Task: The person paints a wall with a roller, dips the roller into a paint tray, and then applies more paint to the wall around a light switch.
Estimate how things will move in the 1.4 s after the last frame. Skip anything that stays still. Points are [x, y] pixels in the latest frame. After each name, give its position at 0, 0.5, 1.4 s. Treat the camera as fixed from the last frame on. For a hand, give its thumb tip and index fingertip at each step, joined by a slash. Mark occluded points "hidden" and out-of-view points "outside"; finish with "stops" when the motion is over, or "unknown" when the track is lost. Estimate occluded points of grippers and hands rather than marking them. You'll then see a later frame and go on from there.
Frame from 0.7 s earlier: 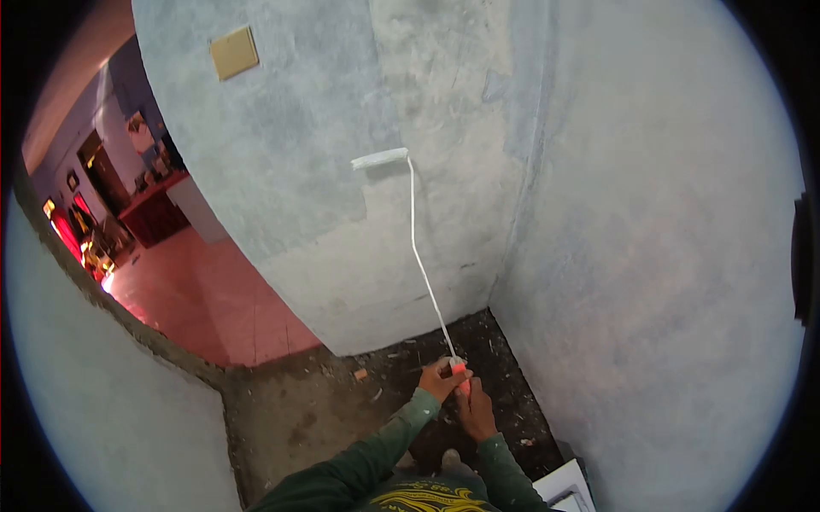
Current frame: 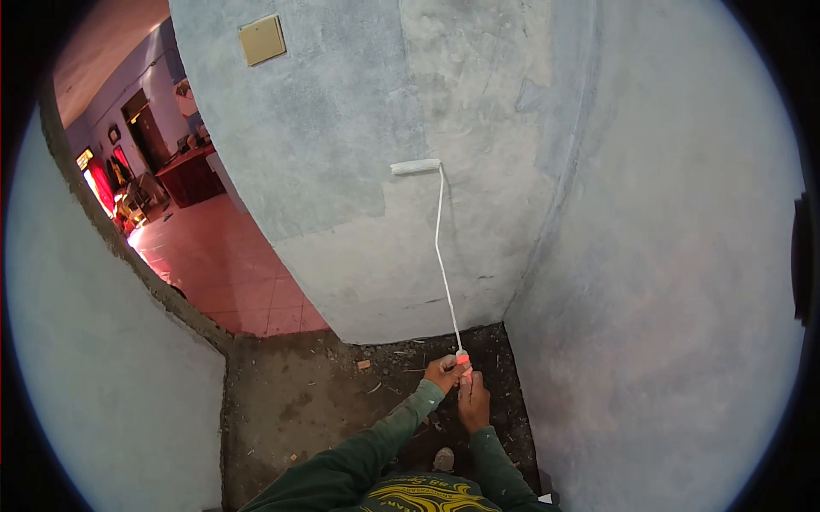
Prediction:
long paint roller with orange handle: [438, 251] [435, 221] [435, 196]
left hand: [467, 364]/[466, 366] [465, 341]/[465, 345] [467, 320]/[466, 329]
right hand: [466, 380]/[467, 381] [465, 358]/[467, 359] [465, 338]/[469, 338]

